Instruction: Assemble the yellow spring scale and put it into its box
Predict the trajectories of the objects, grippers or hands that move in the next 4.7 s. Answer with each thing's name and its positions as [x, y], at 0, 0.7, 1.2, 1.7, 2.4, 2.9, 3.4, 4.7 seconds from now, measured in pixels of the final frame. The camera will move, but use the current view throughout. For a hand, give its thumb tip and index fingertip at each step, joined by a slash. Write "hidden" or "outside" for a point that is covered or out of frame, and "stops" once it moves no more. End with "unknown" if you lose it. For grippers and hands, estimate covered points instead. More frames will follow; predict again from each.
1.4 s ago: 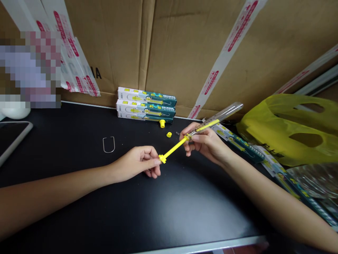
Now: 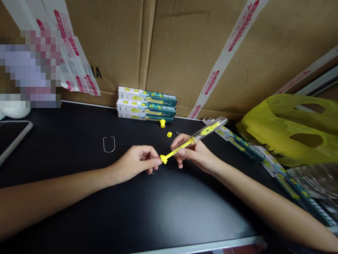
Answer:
clear plastic scale tube: [200, 135] [196, 141] [194, 142] [194, 143] [190, 145] [194, 147] [195, 148] [191, 149]
yellow scale rod with spring and hook: [191, 140] [193, 143] [193, 143] [192, 144] [189, 145] [193, 147] [195, 148] [191, 149]
left hand: [163, 161]/[159, 163] [163, 162]/[159, 165] [164, 163]/[157, 166] [163, 168]/[156, 171] [164, 169]/[156, 173] [162, 167]/[157, 172] [162, 170]/[158, 174] [162, 173]/[158, 176]
right hand: [175, 152]/[173, 148] [172, 158]/[170, 152] [171, 159]/[168, 153] [167, 166]/[169, 159] [165, 168]/[168, 161] [166, 168]/[165, 161] [166, 172]/[165, 164] [167, 175]/[163, 168]

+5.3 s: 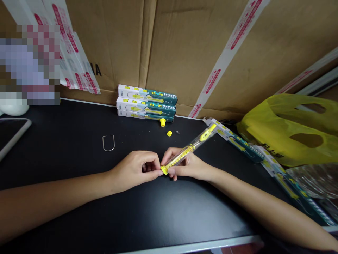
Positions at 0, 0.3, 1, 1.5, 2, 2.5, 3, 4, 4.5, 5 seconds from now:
left hand: [162, 172]/[156, 175] [162, 171]/[156, 173] [165, 174]/[158, 167] [164, 172]/[158, 169] [165, 173]/[159, 172] [167, 180]/[162, 166] [163, 176]/[162, 168] [162, 167]/[160, 164] [162, 171]/[157, 174] [158, 164]/[160, 158]
right hand: [166, 173]/[164, 166] [167, 169]/[164, 163] [166, 170]/[163, 164] [165, 170]/[163, 164] [168, 166]/[166, 160] [168, 164]/[167, 161] [168, 164]/[167, 161] [165, 166]/[165, 161] [163, 174]/[163, 164] [163, 163]/[163, 156]

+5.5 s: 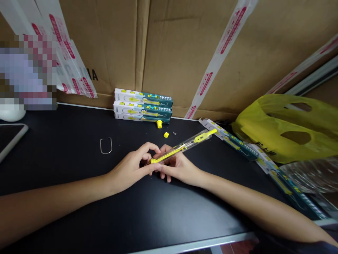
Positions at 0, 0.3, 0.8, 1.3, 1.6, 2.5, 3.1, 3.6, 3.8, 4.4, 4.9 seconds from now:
clear plastic scale tube: [182, 147] [183, 150] [185, 146] [170, 138] [170, 139] [171, 142] [170, 145] [166, 136] [166, 134] [167, 137] [167, 139]
yellow scale rod with spring and hook: [183, 147] [185, 149] [186, 145] [172, 137] [172, 138] [173, 142] [172, 145] [167, 136] [167, 134] [168, 137] [168, 139]
large yellow end cap: [159, 124] [159, 124] [159, 124] [159, 124] [159, 124] [159, 124] [159, 124] [159, 124] [159, 124] [158, 122] [195, 140]
left hand: [161, 165]/[161, 155] [158, 160]/[164, 154] [155, 155]/[160, 152] [146, 144]/[150, 144] [147, 145]/[150, 145] [147, 146]/[151, 144] [149, 147]/[150, 147] [147, 142]/[147, 145] [145, 140]/[146, 144] [146, 142]/[146, 146] [146, 143]/[147, 147]
right hand: [154, 169]/[157, 160] [159, 164]/[157, 157] [174, 137]/[174, 131] [202, 130]/[206, 132] [205, 131]/[206, 133] [200, 139]/[200, 137] [201, 146]/[204, 144] [201, 141]/[200, 132] [187, 145]/[185, 140] [156, 126]/[152, 120] [194, 140]/[195, 133]

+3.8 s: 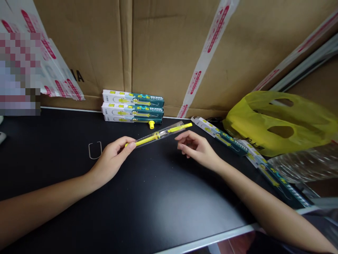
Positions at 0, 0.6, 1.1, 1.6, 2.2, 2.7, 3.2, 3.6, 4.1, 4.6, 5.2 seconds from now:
clear plastic scale tube: [157, 135] [157, 138] [158, 140] [158, 142] [163, 148] [162, 150] [163, 149] [163, 152] [161, 149] [160, 149] [167, 145]
yellow scale rod with spring and hook: [158, 135] [159, 138] [159, 140] [160, 142] [163, 148] [162, 150] [163, 149] [163, 152] [161, 149] [161, 149] [168, 145]
large yellow end cap: [152, 125] [149, 123] [186, 139] [199, 137] [196, 145] [193, 147] [195, 148] [192, 152] [190, 146] [186, 147] [192, 143]
left hand: [135, 143]/[136, 147] [135, 145]/[137, 149] [136, 146]/[138, 149] [138, 147]/[139, 149] [141, 151]/[140, 152] [142, 151]/[142, 154] [142, 151]/[142, 153] [143, 152]/[142, 154] [142, 150]/[140, 152] [141, 150]/[141, 152] [135, 146]/[139, 144]
right hand: [178, 145]/[176, 141] [147, 127]/[143, 121] [184, 140]/[186, 133] [197, 142]/[197, 137] [193, 149]/[193, 142] [192, 153]/[196, 144] [192, 153]/[194, 146] [192, 144]/[186, 148] [194, 144]/[197, 144] [185, 153]/[184, 143] [189, 147]/[187, 142]

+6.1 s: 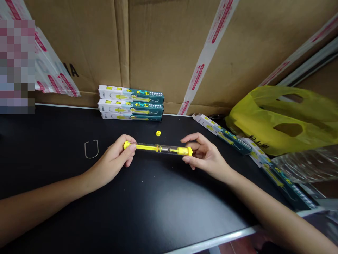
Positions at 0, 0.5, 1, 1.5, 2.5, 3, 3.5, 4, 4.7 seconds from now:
clear plastic scale tube: [158, 148] [158, 149] [155, 148] [154, 148] [151, 141] stops
yellow scale rod with spring and hook: [158, 148] [159, 149] [155, 148] [154, 148] [152, 141] stops
large yellow end cap: [186, 151] [185, 152] [182, 151] [180, 151] [181, 142] [180, 141] [180, 143] stops
small yellow adjusting nut: [158, 133] [158, 133] [158, 133] [158, 133] [158, 133] [180, 134] [189, 143] [188, 144] [188, 146]
left hand: [135, 144]/[135, 147] [137, 147]/[134, 149] [134, 143]/[131, 147] [136, 144]/[132, 147] [130, 138]/[128, 144] [129, 137]/[128, 145] [131, 138]/[128, 143] stops
right hand: [182, 158]/[183, 144] [182, 160]/[188, 150] [186, 149]/[181, 148] [179, 158]/[182, 150] [171, 144]/[166, 133] [180, 133]/[179, 133] [189, 144]/[190, 141] [186, 146]/[189, 143] [188, 141]/[186, 148]

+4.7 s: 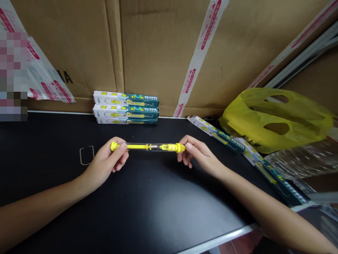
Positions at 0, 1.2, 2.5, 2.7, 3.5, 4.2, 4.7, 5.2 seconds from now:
large yellow end cap: [176, 147] [176, 149] [176, 150] [176, 151] [175, 151] [175, 155] stops
small yellow adjusting nut: [183, 148] [183, 150] [182, 151] [182, 152] [182, 152] [181, 156] stops
right hand: [183, 144]/[182, 151] [182, 142]/[180, 154] [180, 148]/[180, 153] [179, 146]/[182, 160] [179, 147]/[181, 159] [174, 160]/[176, 155] [173, 161]/[176, 157] [172, 162]/[174, 158]

